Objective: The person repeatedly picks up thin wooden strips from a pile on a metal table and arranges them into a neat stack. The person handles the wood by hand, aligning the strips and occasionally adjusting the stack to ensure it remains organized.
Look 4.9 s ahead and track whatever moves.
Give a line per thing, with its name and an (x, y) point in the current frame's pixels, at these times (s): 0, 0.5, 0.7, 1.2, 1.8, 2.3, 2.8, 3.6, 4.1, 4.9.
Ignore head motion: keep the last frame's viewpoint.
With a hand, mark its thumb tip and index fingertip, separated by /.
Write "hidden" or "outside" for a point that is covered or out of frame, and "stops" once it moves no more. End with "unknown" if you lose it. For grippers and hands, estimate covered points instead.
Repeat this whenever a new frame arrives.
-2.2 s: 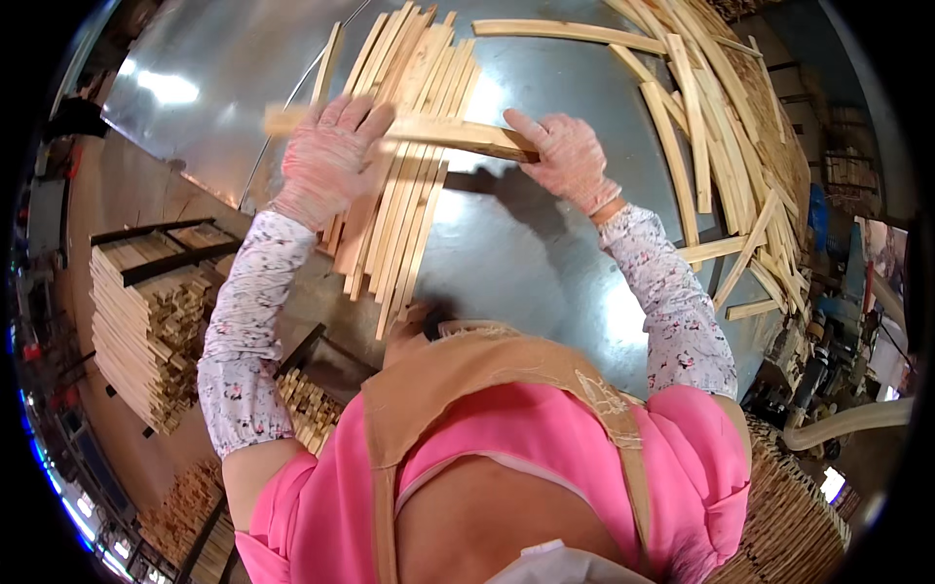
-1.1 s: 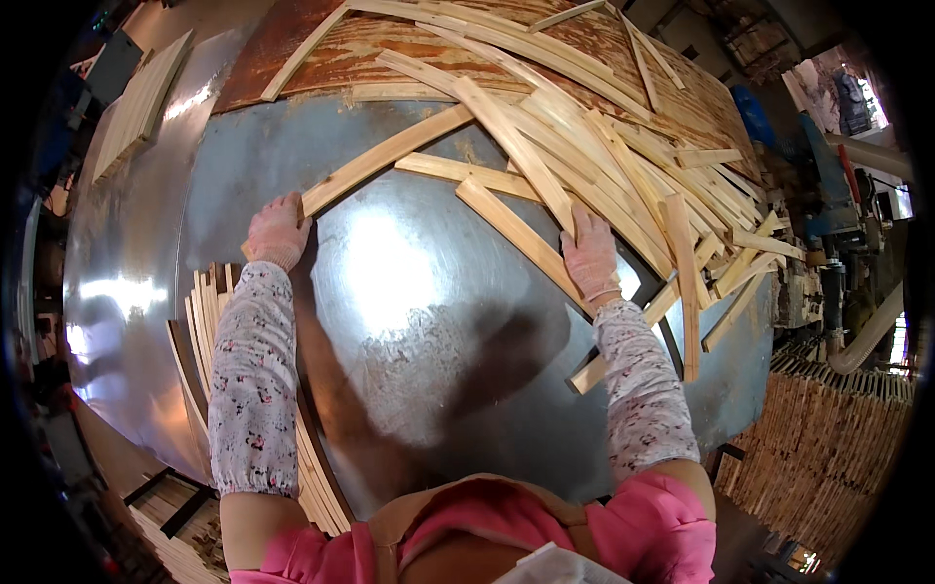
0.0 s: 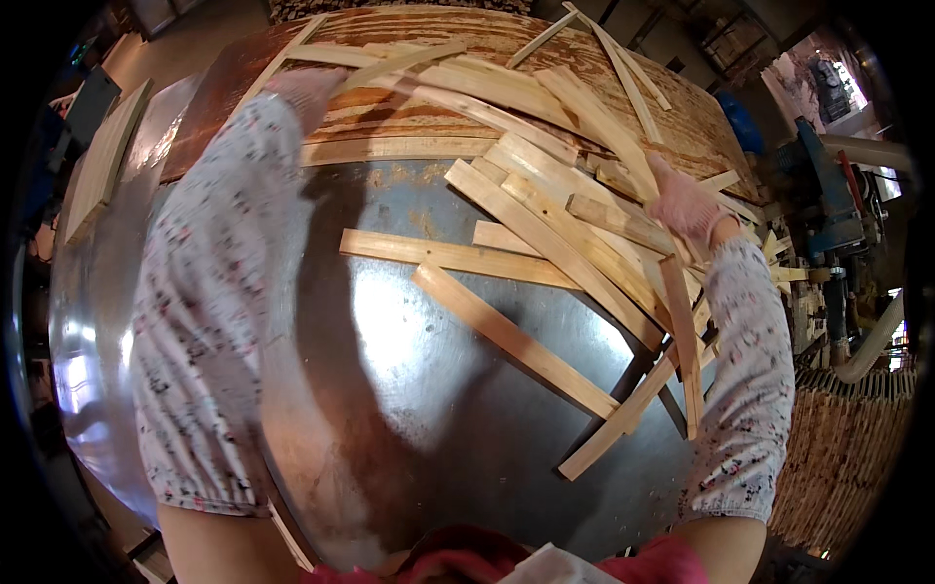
pale wooden strip: (609, 131) (640, 394) (491, 410) (337, 461) (282, 495) (292, 500) (292, 500) hidden hidden hidden
pale wooden strip: (383, 69) (350, 386) (373, 442) (318, 471) (271, 497) (282, 501) (282, 501) hidden hidden hidden
pale wooden strip: hidden (326, 379) (326, 379) (326, 379) (326, 379) (346, 405) (351, 512) (287, 549) (287, 549) hidden
pale wooden strip: hidden (318, 371) (318, 371) (318, 371) (318, 371) (352, 401) (382, 511) (298, 540) (298, 540) hidden
long wooden strip: hidden hidden hidden hidden hidden hidden hidden (538, 437) (395, 405) (195, 419)
pale wooden strip: hidden hidden hidden hidden hidden hidden hidden (589, 480) (601, 416) (330, 511)
left hand: (313, 105)/(335, 76) (279, 480)/(269, 424) (407, 522)/(391, 468) (381, 548)/(333, 514) (326, 565)/(287, 545) (320, 572)/(289, 558) (382, 546)/(373, 526) (481, 544)/(467, 508) (398, 527)/(382, 512) (194, 509)/(186, 497)
right hand: (658, 202)/(655, 158) (664, 497)/(676, 437) (482, 524)/(474, 504) (377, 436)/(383, 407) (543, 486)/(544, 460) (450, 443)/(462, 398) (416, 547)/(420, 537) (532, 494)/(553, 474) (582, 475)/(607, 445) (325, 545)/(333, 504)

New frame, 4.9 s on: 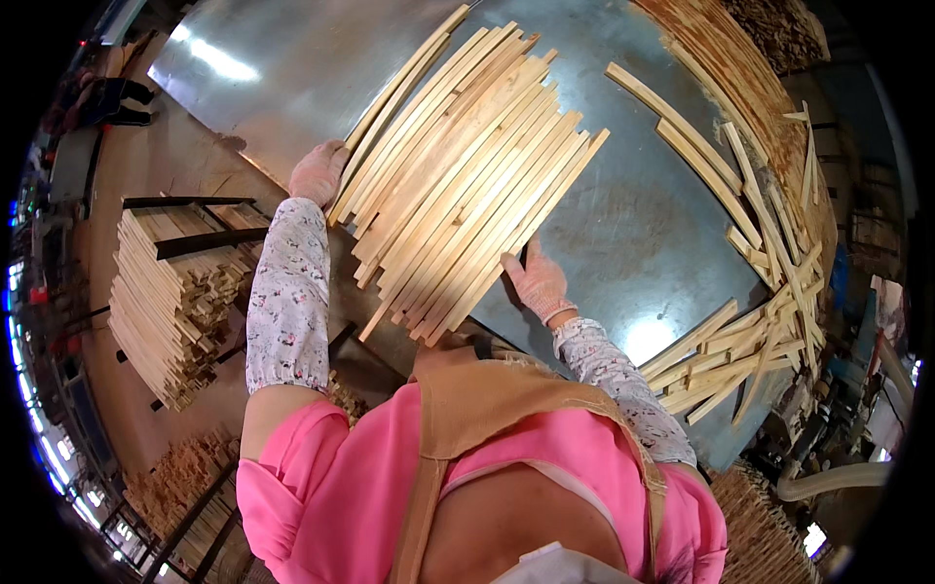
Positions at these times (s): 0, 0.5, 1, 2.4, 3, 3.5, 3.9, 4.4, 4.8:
long wooden strip: (392, 99) (365, 107) (356, 97) (338, 99) stops
pale wooden strip: hidden hidden (680, 118) (633, 187) (538, 228) hidden hidden hidden hidden
pale wooden strip: hidden hidden (716, 177) (632, 255) (590, 243) (574, 259) (465, 163) (505, 156) hidden
pair of thin wooden strips: hidden hidden hidden (658, 246) (614, 258) (577, 235) (560, 212) stops
knotty wooden strip: hidden hidden hidden (761, 286) (761, 286) (761, 286) (761, 286) (743, 253) (669, 237)
left hand: (345, 152)/(336, 141) (346, 139)/(329, 126) (362, 157)/(334, 129) (607, 231)/(606, 232) (532, 316)/(526, 277) (535, 294)/(544, 272) (388, 220)/(390, 196) (608, 228)/(607, 206) (630, 266)/(623, 263)
right hand: (505, 257)/(538, 229) (506, 262)/(541, 232) (680, 194)/(695, 177) (622, 263)/(617, 251) (590, 269)/(585, 263) (543, 278)/(565, 249) (549, 282)/(563, 258) (681, 251)/(697, 260) (696, 301)/(720, 310)

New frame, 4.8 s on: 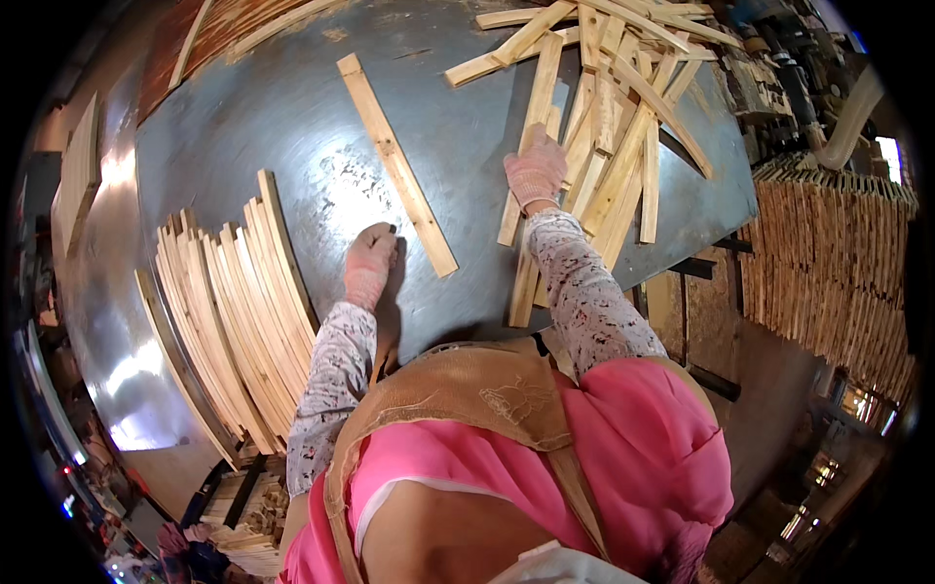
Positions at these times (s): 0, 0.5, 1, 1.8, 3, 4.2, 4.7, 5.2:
knotty wooden strip: (396, 164) (395, 154) (378, 150) (371, 158) (368, 246) hidden hidden hidden
pale wooden strip: (532, 134) (474, 154) hidden hidden hidden hidden hidden hidden
small bunch of wooden strips: hidden hidden outside (506, 114) (386, 271) (411, 225) (348, 321) hidden
pale wooden strip: hidden hidden hidden hidden hidden (648, 153) (547, 240) (413, 250)
yellowish wooden strip: hidden hidden hidden hidden hidden (633, 134) (633, 134) (300, 298)
left hand: (392, 234)/(394, 233) (456, 249)/(422, 220) (415, 254)/(383, 229) (410, 252)/(397, 238) (386, 305)/(382, 286) (412, 316)/(388, 298) (425, 267)/(443, 252) (302, 352)/(282, 335)
right hand: (505, 156)/(541, 128) (498, 238)/(505, 219) outside (557, 143)/(543, 101) (371, 222)/(377, 219) (650, 163)/(640, 144) (533, 208)/(506, 199) (382, 226)/(386, 206)

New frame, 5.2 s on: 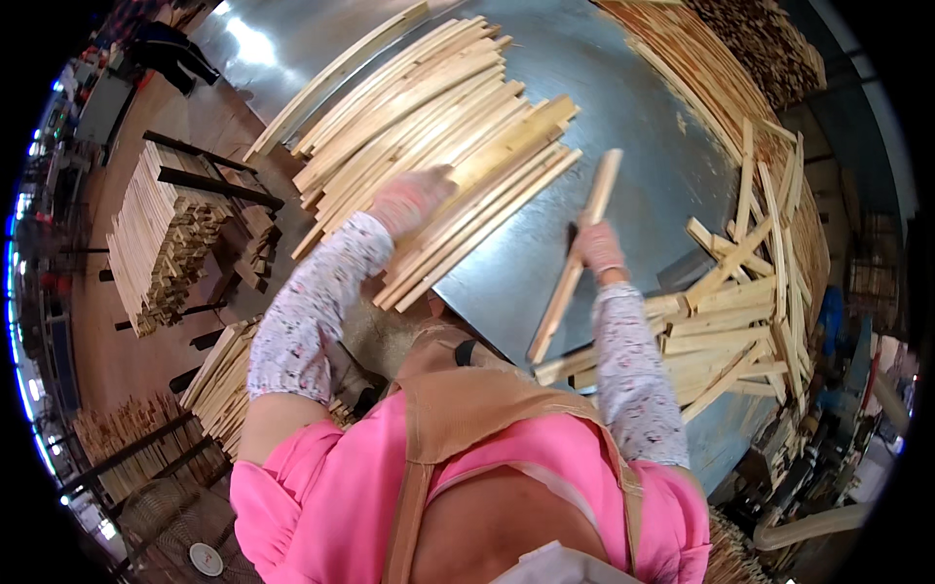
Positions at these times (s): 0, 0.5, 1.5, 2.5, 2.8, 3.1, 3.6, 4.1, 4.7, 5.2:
pale wooden strip: (579, 255) (471, 230) (517, 205) hidden hidden hidden hidden hidden hidden hidden
yellowish wooden strip: (479, 175) (348, 68) (335, 79) (335, 79) (335, 79) (335, 79) hidden hidden hidden hidden
golden wooden strip: hidden hidden (712, 246) (660, 196) (627, 205) (597, 193) (685, 390) (606, 477) (614, 469) (614, 469)
pair of wooden strips: hidden hidden (751, 198) (749, 188) (696, 251) (510, 260) (561, 260) stops
pale wooden strip: hidden hidden hidden hidden hidden hidden (694, 308) (661, 285) (624, 299) (636, 367)
left hand: (460, 192)/(447, 169) (331, 93)/(323, 84) (659, 254)/(651, 249) (607, 203)/(609, 213) (594, 181)/(602, 198) (573, 152)/(579, 164) (651, 316)/(652, 292) (628, 300)/(625, 292) (587, 322)/(585, 307) (632, 318)/(657, 296)
right hand: (567, 222)/(577, 219) (495, 211)/(534, 206) (644, 282)/(657, 280) (728, 203)/(739, 189) (686, 243)/(674, 244) (498, 255)/(505, 261) (626, 380)/(634, 373) (575, 456)/(569, 455) (559, 448)/(558, 441) (628, 419)/(653, 402)

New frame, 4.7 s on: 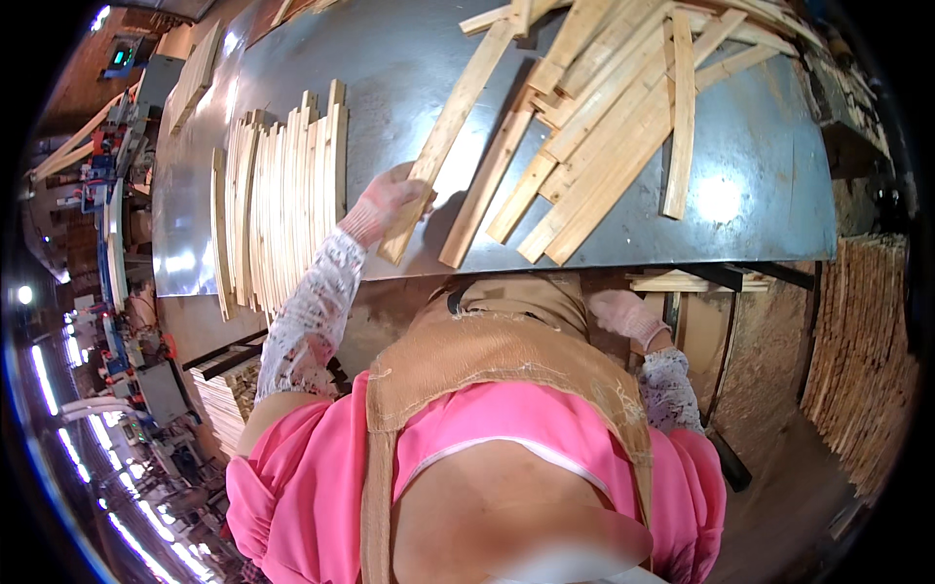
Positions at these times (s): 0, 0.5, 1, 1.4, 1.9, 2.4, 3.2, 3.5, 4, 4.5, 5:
pale wooden strip: (446, 134) (504, 169) (665, 172) (675, 142) (623, 67) (430, 130) (291, 324) (271, 364) (323, 471) (315, 445) hidden
pale wooden strip: (489, 175) (489, 175) (517, 120) (500, 136) (412, 203) (444, 146) (367, 194) (351, 212) (358, 205) stops
left hand: (424, 186)/(431, 176) (424, 143)/(425, 104) (525, 175)/(516, 141) (483, 188)/(468, 149) (418, 264)/(400, 254) (467, 168)/(471, 178) (311, 342)/(325, 338) (311, 382)/(315, 386) (325, 461)/(334, 457) (310, 427)/(324, 429) (273, 305)/(270, 312)
right hand: (595, 311)/(595, 305) (582, 221)/(600, 178) (639, 255)/(631, 246) (652, 211)/(654, 204) (643, 174)/(646, 152) (477, 177)/(476, 161) (378, 217)/(402, 196) (356, 215)/(377, 213) (368, 202)/(393, 200) (379, 207)/(405, 204) (359, 207)/(378, 182)

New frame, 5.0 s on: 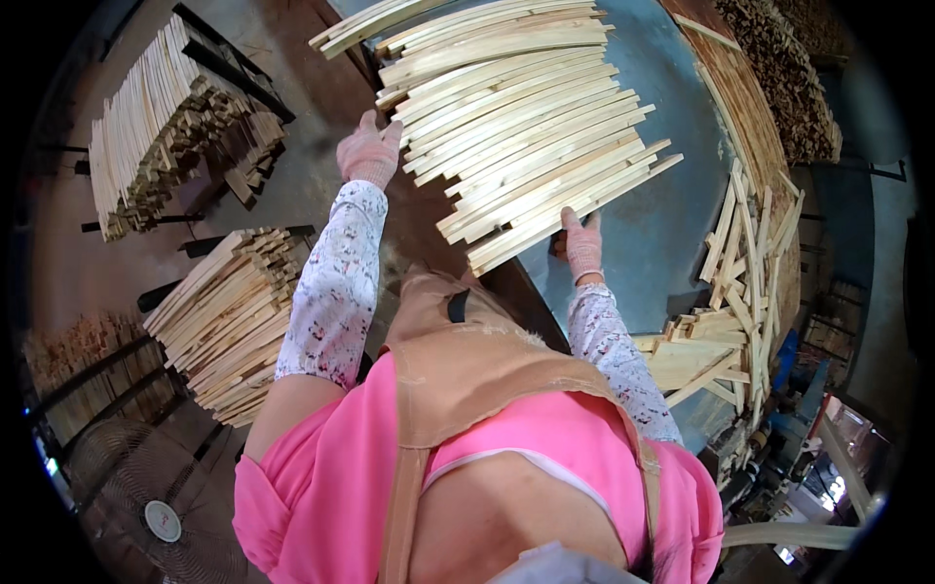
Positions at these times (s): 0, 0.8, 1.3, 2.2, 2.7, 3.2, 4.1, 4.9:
bundle of aligned wooden strips: (526, 153) (588, 211) (745, 147) (579, 167) (574, 154) (601, 160) (611, 135) (611, 135)
pale wooden strip: hidden hidden hidden hidden (541, 147) (599, 128) (800, 202) hidden
knotty wooden strip: hidden hidden hidden (510, 122) (513, 118) (522, 121) (548, 92) (499, 47)
left hand: (389, 124)/(365, 116) (567, 160)/(543, 139) (734, 64)/(726, 26) (514, 126)/(516, 102) (498, 135)/(501, 109) (517, 130)/(514, 110) (514, 103)/(513, 99) (504, 21)/(528, 40)
right hand: (567, 208)/(583, 208) (641, 201)/(654, 196) (802, 187)/(811, 184) (603, 244)/(609, 232) (608, 77)/(619, 80) (589, 124)/(575, 124) (720, 238)/(715, 239) (476, 114)/(482, 100)

